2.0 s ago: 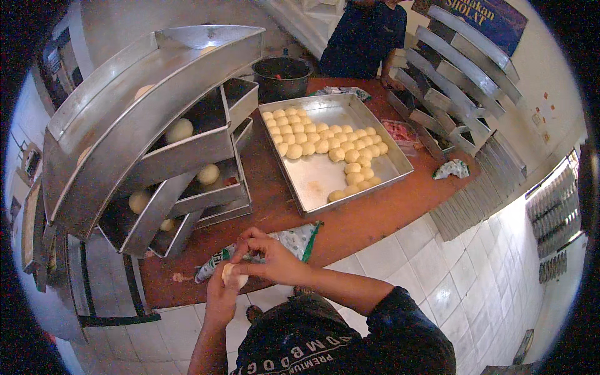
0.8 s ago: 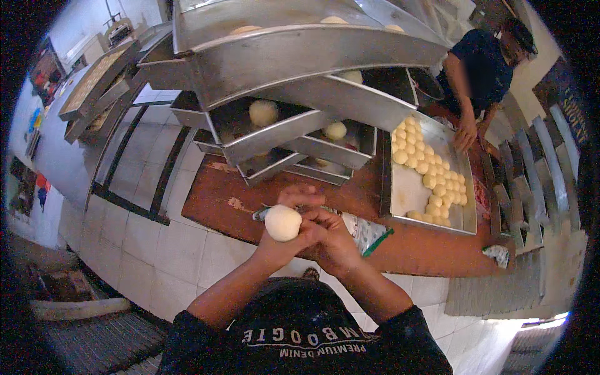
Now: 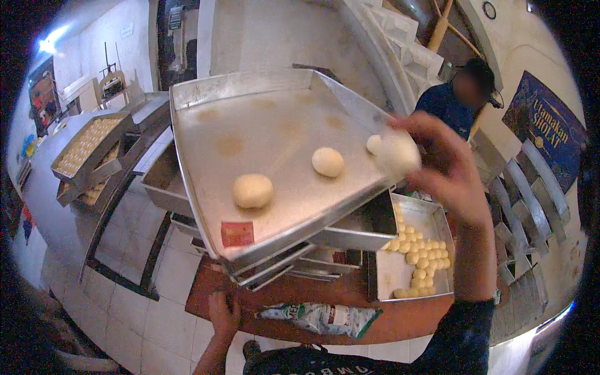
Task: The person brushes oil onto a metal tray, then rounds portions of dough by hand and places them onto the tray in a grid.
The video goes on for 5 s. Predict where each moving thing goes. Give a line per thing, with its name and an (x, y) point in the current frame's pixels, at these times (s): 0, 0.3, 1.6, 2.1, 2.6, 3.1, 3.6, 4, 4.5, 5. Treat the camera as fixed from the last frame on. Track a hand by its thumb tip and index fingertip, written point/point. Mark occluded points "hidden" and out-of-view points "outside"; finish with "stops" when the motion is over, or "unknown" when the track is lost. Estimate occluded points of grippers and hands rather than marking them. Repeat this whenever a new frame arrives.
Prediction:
pale dough ball: (397, 155) (309, 108) (299, 125) stops
pale dough ball: hidden hidden (413, 259) (311, 343) (231, 327) (265, 333) (247, 307) (254, 307) (265, 321) (284, 327)
left hand: (243, 303)/(227, 290) (247, 302)/(230, 288) (232, 298)/(225, 290) (313, 342)/(303, 325) (237, 329)/(225, 317) (270, 334)/(268, 329) (253, 316)/(248, 309) (260, 318)/(256, 301) (265, 336)/(254, 314) (276, 313)/(287, 310)
right hand: (402, 185)/(388, 134) (314, 119)/(306, 100) (415, 262)/(417, 256) (338, 332)/(335, 320) (296, 322)/(301, 295) (275, 346)/(276, 338) (282, 313)/(286, 297) (285, 313)/(285, 300) (275, 331)/(271, 302) (296, 344)/(293, 328)

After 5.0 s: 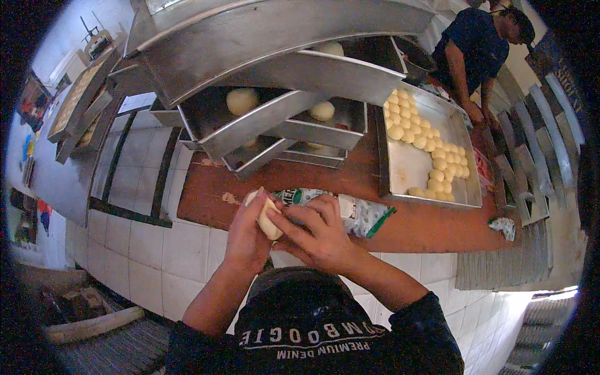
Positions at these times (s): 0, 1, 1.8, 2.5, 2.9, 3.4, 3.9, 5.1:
pale dough ball: (268, 217) (278, 228) (274, 228) (288, 224) outside (193, 9) stops
white and green filling bag: (337, 209) (337, 209) (337, 209) (337, 209) (337, 209) (337, 209) (337, 209) (316, 205)
left hand: (258, 200)/(273, 196) (287, 216)/(288, 206) (254, 190)/(293, 178) (300, 224)/(285, 196) (237, 204)/(224, 190) (238, 204)/(222, 194) (220, 199)/(207, 187) (239, 230)/(240, 232)
right hand: (284, 241)/(277, 217) (295, 223)/(296, 213) (289, 228)/(288, 223) (293, 241)/(263, 216) outside (185, 23)/(179, 2) (466, 8)/(466, 2) (294, 215)/(293, 181)

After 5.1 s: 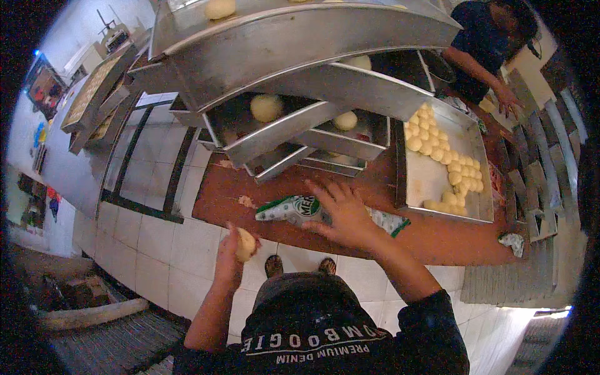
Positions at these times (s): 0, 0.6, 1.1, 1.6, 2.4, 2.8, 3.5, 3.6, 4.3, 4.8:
pale dough ball: (245, 245) (275, 232) (247, 211) (260, 204) (291, 222) (314, 243) (325, 227) (310, 227) (318, 239) (309, 244)
white and green filling bag: (333, 214) (336, 219) (342, 211) stops
left hand: (255, 234)/(255, 235) (283, 236)/(282, 227) (253, 219)/(245, 209) (271, 217)/(263, 197) (291, 229)/(282, 203) (317, 224)/(315, 211) (323, 223)/(320, 211) (323, 223)/(316, 209) (314, 223)/(313, 218) (275, 189)/(327, 186)
right hand: (310, 222)/(311, 188) (285, 249)/(285, 243) (287, 215)/(292, 192) (293, 211)/(296, 198) (301, 229)/(297, 207) (331, 234)/(322, 221) (330, 220)/(328, 213) (327, 228)/(327, 218) (328, 226)/(324, 219) (318, 251)/(320, 247)

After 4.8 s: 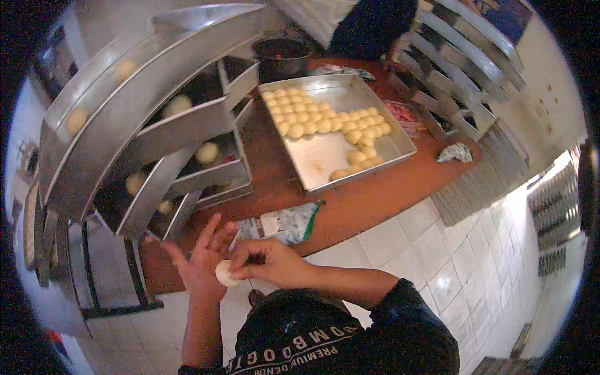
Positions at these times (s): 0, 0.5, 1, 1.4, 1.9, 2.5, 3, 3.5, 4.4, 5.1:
pale dough ball: (228, 273) (217, 229) (251, 230) outside (168, 40) (168, 40) (168, 40) hidden hidden hidden
pale dough ball: hidden hidden hidden hidden hidden hidden (351, 129) (238, 283) (173, 287) (184, 281)
white and green filling bag: (272, 226) (272, 226) (272, 226) (272, 226) (272, 226) (272, 226) (272, 226) (272, 226) (264, 226) (260, 231)
left hand: (177, 243)/(219, 218) (239, 220)/(238, 213) (236, 231)/(234, 223) (175, 263)/(163, 261) (189, 269)/(179, 270) (171, 263)/(165, 263) (168, 282)/(160, 279) (238, 282)/(231, 266) (171, 284)/(169, 280) (180, 285)/(182, 276)
right hand: (238, 275)/(238, 270) (263, 236)/(260, 220) (263, 247)/(249, 214) outside (164, 36)/(166, 26) (304, 36)/(306, 31) (355, 131)/(355, 125) (250, 260)/(236, 249) (223, 257)/(211, 231) (220, 259)/(214, 235)

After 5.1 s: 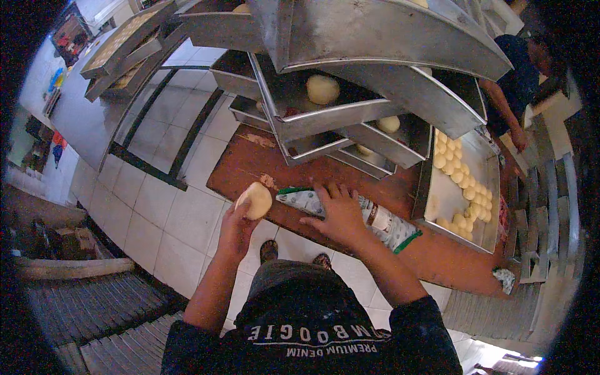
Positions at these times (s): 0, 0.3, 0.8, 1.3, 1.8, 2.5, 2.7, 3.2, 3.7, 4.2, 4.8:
pale dough ball: (254, 201) (270, 191) (276, 186) (296, 209) (323, 228) (313, 229) (317, 240) (299, 250) (294, 215) (443, 176) outside
left hand: (249, 202)/(254, 194) (278, 207)/(274, 183) (280, 205)/(279, 180) (299, 227)/(290, 190) (322, 211)/(328, 215) (316, 209)/(331, 218) (318, 213)/(326, 225) (312, 209)/(340, 203) (325, 222)/(311, 204) (289, 199)/(277, 186) (263, 184)/(250, 174)
right hand: (308, 210)/(321, 186) (309, 206)/(319, 185) (317, 204)/(319, 188) (308, 218)/(307, 191) (332, 235)/(333, 223) (328, 230)/(328, 219) (330, 231)/(329, 219) (312, 264)/(311, 254) (334, 228)/(331, 207) (471, 230)/(428, 175) outside

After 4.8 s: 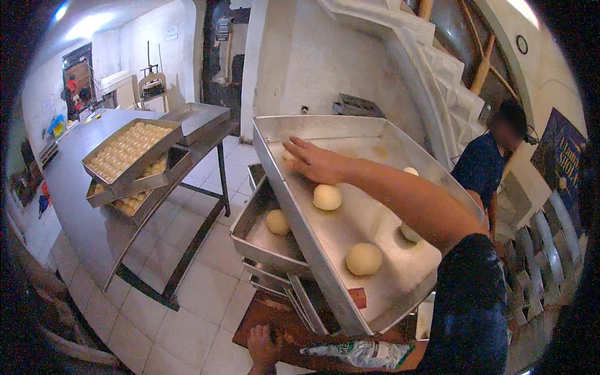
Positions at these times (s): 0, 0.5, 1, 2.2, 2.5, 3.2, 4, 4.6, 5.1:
pale dough ball: hidden hidden hidden (268, 361) (299, 360) (289, 344) (296, 352) (330, 366) (344, 364)
left hand: (280, 335)/(268, 328) (274, 332)/(261, 324) (260, 333)/(253, 325) (272, 364)/(265, 354) (304, 360)/(300, 353) (294, 354)/(289, 339) (296, 371)/(288, 347) (329, 353)/(332, 349) (345, 353)/(349, 351)
right hand: (291, 140)/(295, 116) (424, 73)/(400, 49) (433, 319)/(436, 317) (332, 357)/(338, 335) (323, 373)/(321, 361) (320, 351)/(324, 335) (317, 364)/(316, 340) (343, 374)/(341, 372) (354, 369)/(354, 362)

